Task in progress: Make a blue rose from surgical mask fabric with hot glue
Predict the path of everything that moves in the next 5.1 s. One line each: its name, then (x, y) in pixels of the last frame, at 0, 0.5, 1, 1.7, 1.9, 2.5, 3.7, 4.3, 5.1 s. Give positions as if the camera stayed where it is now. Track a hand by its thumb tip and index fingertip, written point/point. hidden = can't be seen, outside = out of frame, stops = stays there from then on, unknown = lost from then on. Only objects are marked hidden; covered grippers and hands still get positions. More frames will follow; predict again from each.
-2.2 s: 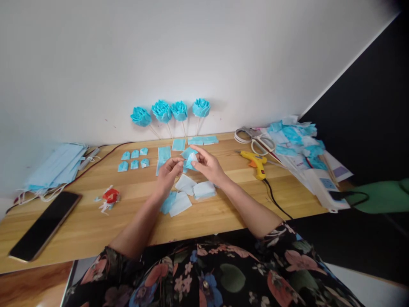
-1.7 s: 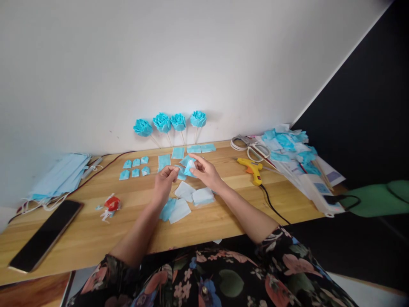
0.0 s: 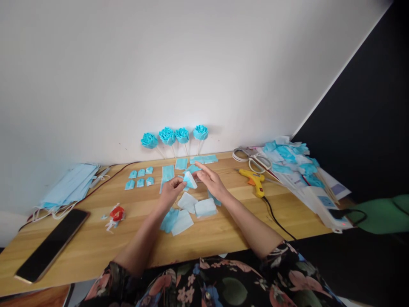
right hand: (198, 173)/(194, 163) (208, 164)/(204, 173) (198, 173)/(194, 165) (193, 181)/(189, 167) (194, 181)/(190, 166) (192, 181)/(189, 166) (191, 184)/(187, 170) (191, 182)/(188, 168) (195, 180)/(191, 166)

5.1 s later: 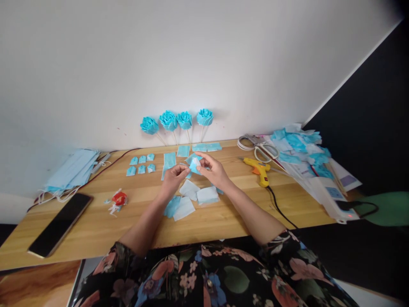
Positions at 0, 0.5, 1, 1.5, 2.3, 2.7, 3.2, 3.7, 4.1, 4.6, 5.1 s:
right hand: (197, 168)/(193, 154) (197, 166)/(195, 151) (198, 166)/(193, 153) (194, 170)/(193, 153) (202, 159)/(200, 147) (193, 171)/(191, 156) (196, 168)/(194, 152) (195, 169)/(191, 154) (197, 165)/(192, 154) (197, 167)/(193, 154) (199, 162)/(197, 150)

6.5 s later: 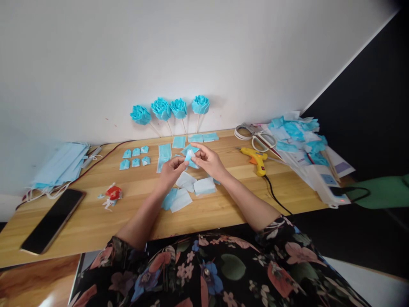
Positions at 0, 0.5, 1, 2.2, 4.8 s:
folded blue and white fabric petal: (190, 158) (186, 156) (187, 158) (189, 159) (178, 152)
left hand: (188, 161)/(187, 165) (185, 159)/(182, 165) (187, 161)/(183, 167) (188, 162)/(186, 165) (176, 154)/(175, 157)

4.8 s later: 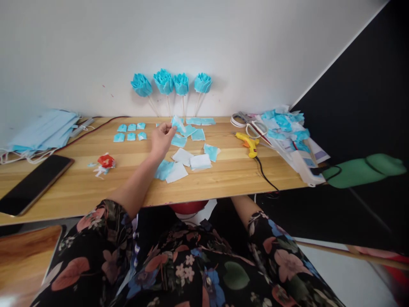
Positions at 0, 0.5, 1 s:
folded blue and white fabric petal: (178, 125) (178, 124) (201, 134)
left hand: (176, 127)/(174, 130) (176, 127)/(174, 130) (200, 139)/(193, 142)

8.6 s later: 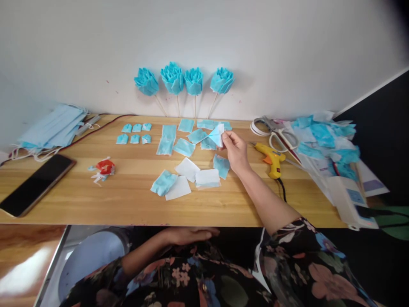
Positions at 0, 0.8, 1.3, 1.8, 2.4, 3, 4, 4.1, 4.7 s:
folded blue and white fabric petal: (217, 135) (216, 135) (217, 135) (214, 137) (210, 139) (204, 136) (200, 132) (203, 136) (211, 142)
wrinkled blue mask fabric square: (164, 183) (164, 184) (164, 163) (173, 158) hidden hidden hidden hidden hidden
right hand: (223, 133)/(220, 141) (223, 134)/(220, 141) (223, 134)/(220, 141) (222, 135)/(219, 143) (222, 135)/(213, 139) (208, 147)/(206, 130) (225, 133)/(221, 137) (219, 138)/(218, 123) (210, 145)/(209, 128)

